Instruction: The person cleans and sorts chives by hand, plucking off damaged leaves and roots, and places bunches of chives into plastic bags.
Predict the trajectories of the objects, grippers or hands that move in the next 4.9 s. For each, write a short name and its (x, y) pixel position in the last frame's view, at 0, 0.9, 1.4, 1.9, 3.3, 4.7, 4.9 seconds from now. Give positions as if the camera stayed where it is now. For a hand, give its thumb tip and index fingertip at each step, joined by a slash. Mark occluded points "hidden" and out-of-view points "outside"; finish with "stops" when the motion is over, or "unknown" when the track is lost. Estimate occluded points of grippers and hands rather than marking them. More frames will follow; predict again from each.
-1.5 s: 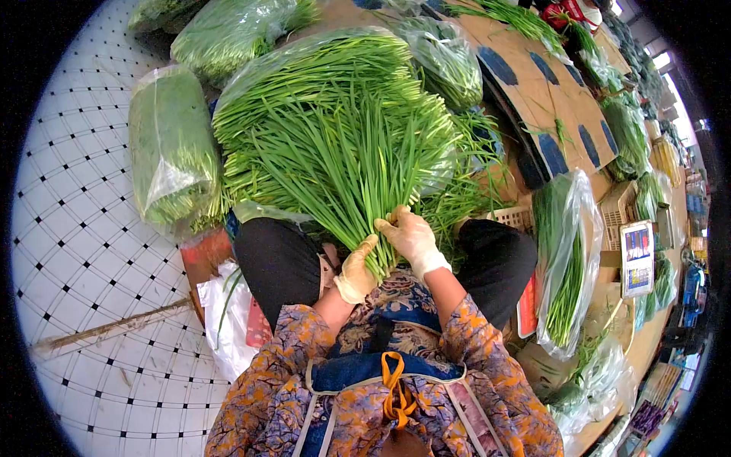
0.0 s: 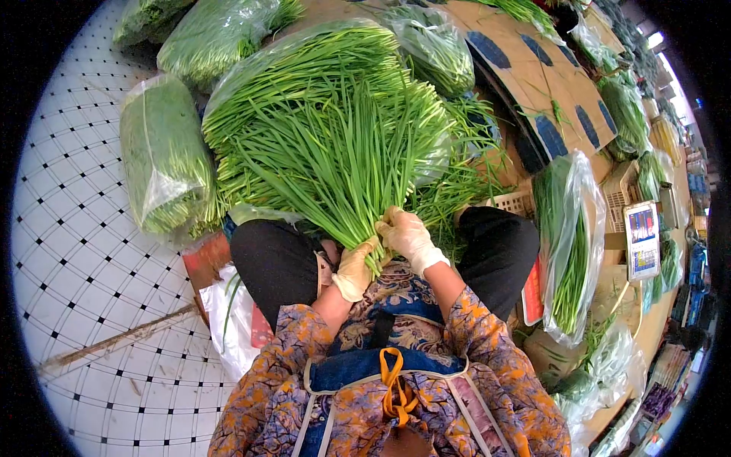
left hand: (373, 239)/(375, 230) (370, 232)/(383, 231) (374, 235)/(383, 234) (373, 236)/(381, 231) (368, 239)/(374, 226) (353, 242)/(371, 233) (367, 247)/(374, 231)
right hand: (379, 224)/(389, 220) (406, 222)/(409, 219) (413, 220)/(409, 225) (405, 231)/(403, 235) (370, 257)/(371, 222) (364, 239)/(390, 207) (361, 262)/(381, 216)

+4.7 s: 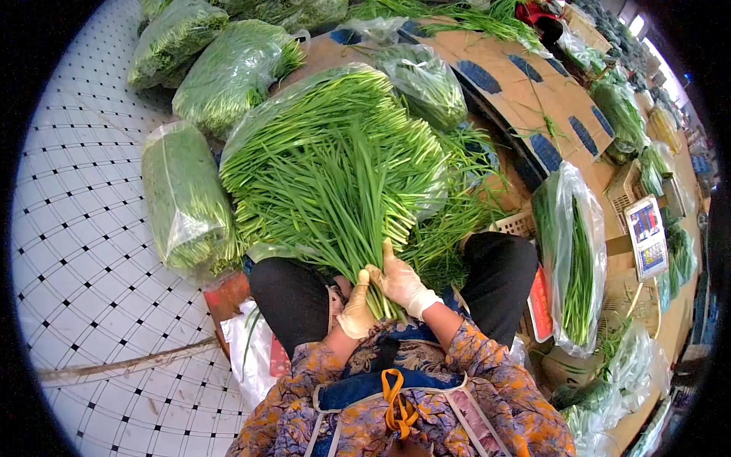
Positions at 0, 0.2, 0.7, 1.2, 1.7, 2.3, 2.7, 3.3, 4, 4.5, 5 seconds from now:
bunch of green chives: (356, 211) (349, 213) (353, 212) (361, 198) (367, 209) (377, 207) (376, 206) (369, 199) (356, 202) (423, 193) (518, 174)
left hand: (360, 274)/(377, 265) (371, 277)/(379, 263) (367, 299)/(376, 287) (369, 308)/(373, 290) (368, 309)/(380, 294) (374, 310)/(385, 296) (375, 309)/(384, 295) (375, 297)/(384, 286) (374, 277)/(375, 244) (422, 288)/(398, 249) (481, 262)/(488, 244)
right hand: (368, 270)/(391, 239) (368, 291)/(384, 248) (413, 238)/(410, 223) (443, 142)/(439, 121) (430, 180)/(427, 147) (417, 193)/(418, 155) (408, 197)/(418, 160) (480, 141)/(487, 125) (365, 296)/(369, 248) (401, 243)/(407, 229) (509, 258)/(505, 233)

